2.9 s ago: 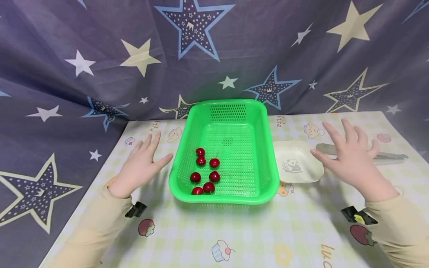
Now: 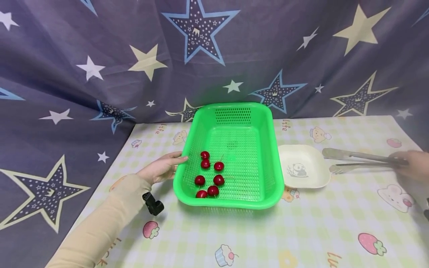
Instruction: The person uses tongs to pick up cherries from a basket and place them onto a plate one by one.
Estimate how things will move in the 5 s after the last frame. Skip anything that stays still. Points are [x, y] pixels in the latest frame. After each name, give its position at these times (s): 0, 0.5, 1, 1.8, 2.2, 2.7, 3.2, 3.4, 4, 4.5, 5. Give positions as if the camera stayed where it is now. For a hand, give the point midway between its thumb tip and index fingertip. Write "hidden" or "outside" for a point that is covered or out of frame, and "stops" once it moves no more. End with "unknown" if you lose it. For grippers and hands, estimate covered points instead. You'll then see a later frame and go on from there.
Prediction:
metal tongs: hidden hidden [366, 157] [366, 143] [354, 135] [326, 130] [280, 130] [267, 132] [245, 137] [233, 140] [234, 145]

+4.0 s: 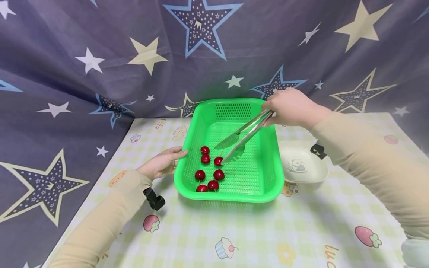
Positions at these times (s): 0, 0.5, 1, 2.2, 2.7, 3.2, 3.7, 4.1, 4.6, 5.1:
metal tongs: [247, 132] [235, 135] [236, 140] [235, 137] [236, 133] [248, 129] [262, 128] [285, 126] [319, 125] [341, 128]
red cherry: [219, 162] [219, 162] [219, 161] [214, 158] [211, 153] [218, 149] [230, 149] [249, 144] [276, 138] [297, 137]
right hand: [261, 122] [246, 124] [244, 126] [245, 124] [250, 119] [262, 117] [277, 117] [303, 118] [338, 117] [361, 123]

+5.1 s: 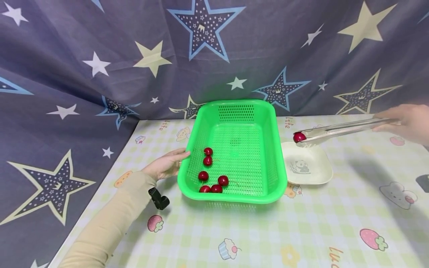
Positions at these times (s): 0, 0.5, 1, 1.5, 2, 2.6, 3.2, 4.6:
metal tongs: [345, 129] [352, 142] [346, 147] [344, 146] [345, 139] [335, 130] [306, 126] [241, 151]
red cherry: [300, 138] [307, 146] [304, 154] [300, 157] stops
right hand: [366, 124] [368, 137] [361, 143] [360, 142] [364, 135] [356, 126] [327, 120] [252, 133]

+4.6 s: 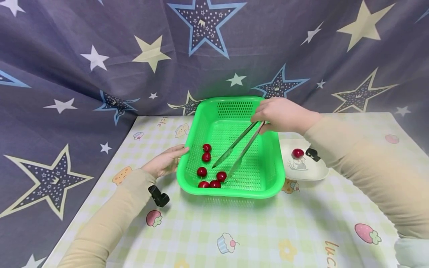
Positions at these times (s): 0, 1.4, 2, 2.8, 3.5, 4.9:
metal tongs: [240, 147] [238, 154] [237, 148] [249, 142] [265, 143] [257, 143]
red cherry: [221, 176] [221, 177] [215, 169] [221, 162] [232, 161] [233, 159]
right hand: [251, 129] [247, 135] [250, 129] [265, 129] [281, 132] [270, 132]

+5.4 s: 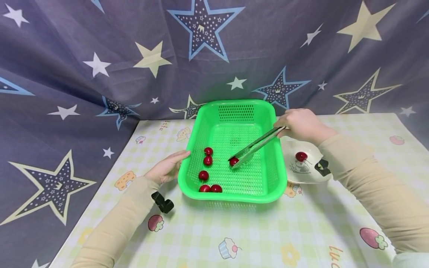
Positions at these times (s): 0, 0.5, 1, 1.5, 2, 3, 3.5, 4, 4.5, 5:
metal tongs: [257, 146] [263, 137] [282, 129] [316, 129] [341, 136] [348, 153] [345, 156] [343, 157] [348, 154] [344, 154]
red cherry: [234, 162] [233, 153] [247, 142] [274, 139] [298, 141] [305, 157] [305, 163] stops
right hand: [270, 134] [277, 127] [302, 121] [337, 125] [364, 131] [368, 147] [366, 154] [365, 154] [366, 152] [359, 153]

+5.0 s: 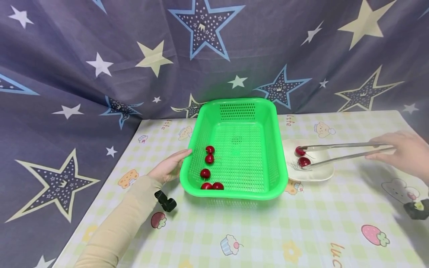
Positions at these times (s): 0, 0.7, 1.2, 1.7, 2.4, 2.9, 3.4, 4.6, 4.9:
metal tongs: [345, 152] [321, 129] [298, 127] [265, 140] [244, 154] [240, 160] [240, 164] [236, 162] [234, 162]
right hand: [360, 151] [341, 135] [312, 126] [282, 134] [259, 143] [252, 148] [253, 149] [247, 149] [244, 149]

